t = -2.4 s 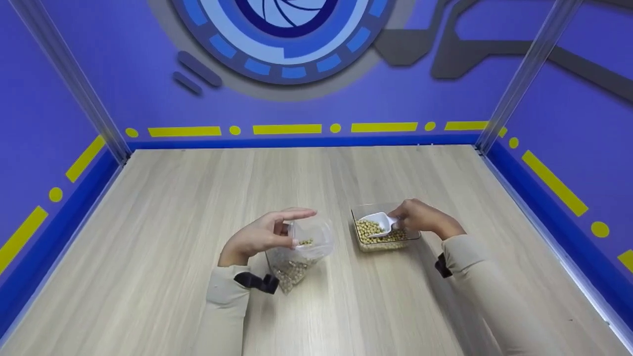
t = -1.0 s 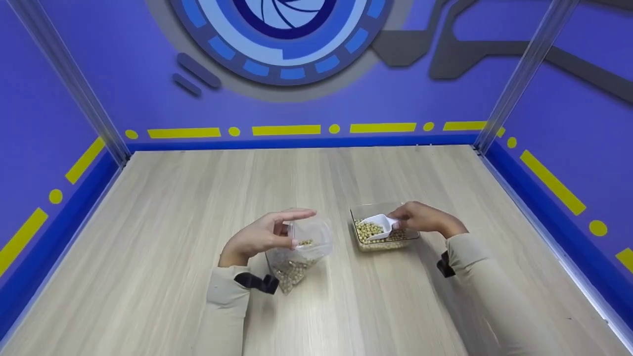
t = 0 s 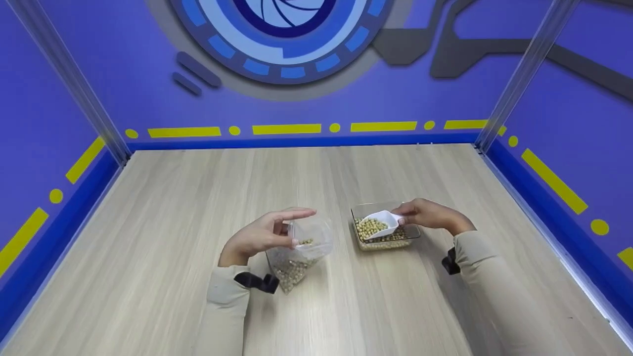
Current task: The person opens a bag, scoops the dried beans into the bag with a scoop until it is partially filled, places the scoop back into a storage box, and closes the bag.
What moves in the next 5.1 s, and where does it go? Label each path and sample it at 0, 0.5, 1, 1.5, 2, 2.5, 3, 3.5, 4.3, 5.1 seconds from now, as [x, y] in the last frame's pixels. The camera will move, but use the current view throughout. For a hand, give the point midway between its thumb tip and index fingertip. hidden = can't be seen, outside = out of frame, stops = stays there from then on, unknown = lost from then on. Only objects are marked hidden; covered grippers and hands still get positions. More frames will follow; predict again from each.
white plastic scoop: [382, 223] [382, 223] [382, 223] [383, 221] [383, 216] [384, 212] [376, 209] [359, 213] [344, 219] [344, 219]
right hand: [396, 223] [397, 223] [398, 223] [399, 223] [399, 219] [400, 215] [393, 213] [378, 215] [364, 219] [365, 218]

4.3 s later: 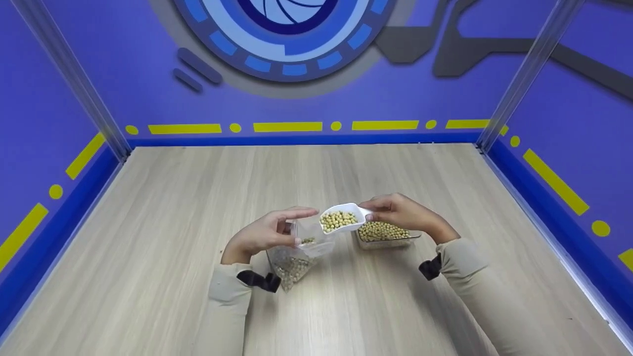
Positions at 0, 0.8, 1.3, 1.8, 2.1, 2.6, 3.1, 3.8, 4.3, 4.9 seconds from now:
white plastic scoop: [345, 218] [345, 217] [345, 218] [344, 218] [344, 217] [344, 217] [343, 217] [344, 216] [357, 210] [392, 204]
right hand: [365, 218] [366, 217] [365, 218] [364, 217] [364, 217] [365, 216] [364, 215] [364, 214] [378, 209] [411, 203]

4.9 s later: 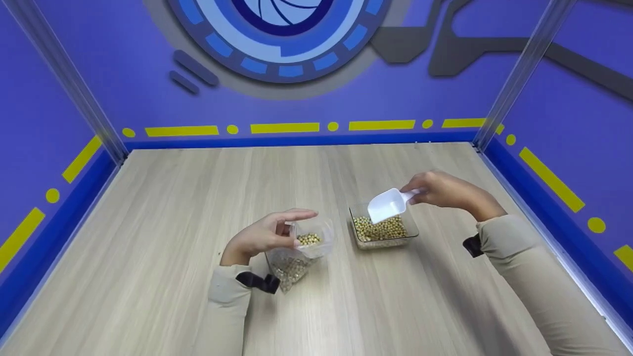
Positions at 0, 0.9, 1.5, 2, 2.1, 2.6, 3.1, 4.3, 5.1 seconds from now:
white plastic scoop: [390, 204] [404, 213] [403, 220] [401, 223] [401, 223] [391, 226] [383, 229] [377, 226] [378, 224]
right hand: [409, 202] [421, 209] [416, 214] [416, 219] [417, 220] [407, 224] [405, 231] [395, 226] [395, 222]

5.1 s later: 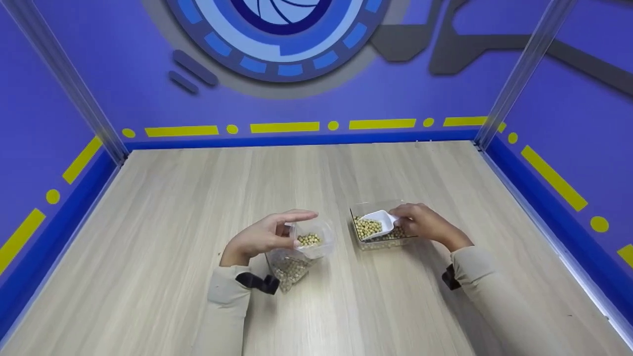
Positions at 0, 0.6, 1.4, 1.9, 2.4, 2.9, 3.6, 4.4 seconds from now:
white plastic scoop: [378, 223] [380, 223] [381, 224] [381, 222] [381, 222] [382, 220] [382, 214] [366, 212]
right hand: [396, 222] [398, 222] [396, 222] [398, 221] [399, 221] [400, 219] [400, 214] [385, 212]

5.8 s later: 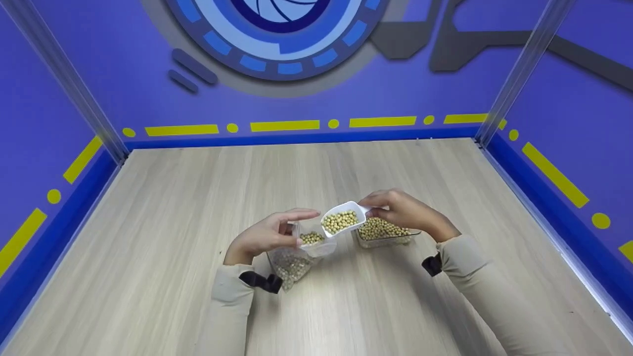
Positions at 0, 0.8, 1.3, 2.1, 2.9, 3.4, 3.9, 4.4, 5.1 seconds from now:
white plastic scoop: [345, 218] [343, 217] [343, 218] [342, 218] [341, 217] [342, 216] [347, 218] [367, 213] [385, 218]
right hand: [366, 215] [365, 213] [365, 212] [364, 212] [363, 210] [364, 211] [370, 214] [386, 209] [402, 217]

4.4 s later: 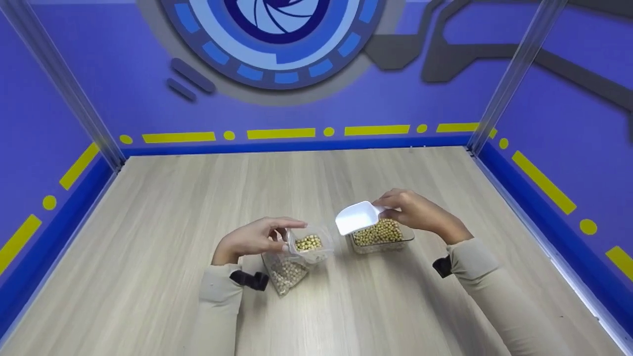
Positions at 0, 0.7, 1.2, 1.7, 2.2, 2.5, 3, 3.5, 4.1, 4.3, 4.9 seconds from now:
clear zip bag of beans: [296, 258] [296, 257] [297, 258] [297, 258] [297, 259] [297, 259] [297, 258] [298, 256] [314, 251] [322, 244] [327, 243]
white plastic scoop: [359, 217] [377, 223] [372, 228] [370, 228] stops
left hand: [301, 240] [303, 233] [303, 228] [300, 234] [299, 234] [298, 234] [298, 233] [298, 230] [305, 225] stops
right hand: [380, 216] [395, 223] [390, 228] [388, 225] [371, 230] [356, 244] [338, 256] [340, 249] [350, 231] [356, 226] [362, 223]

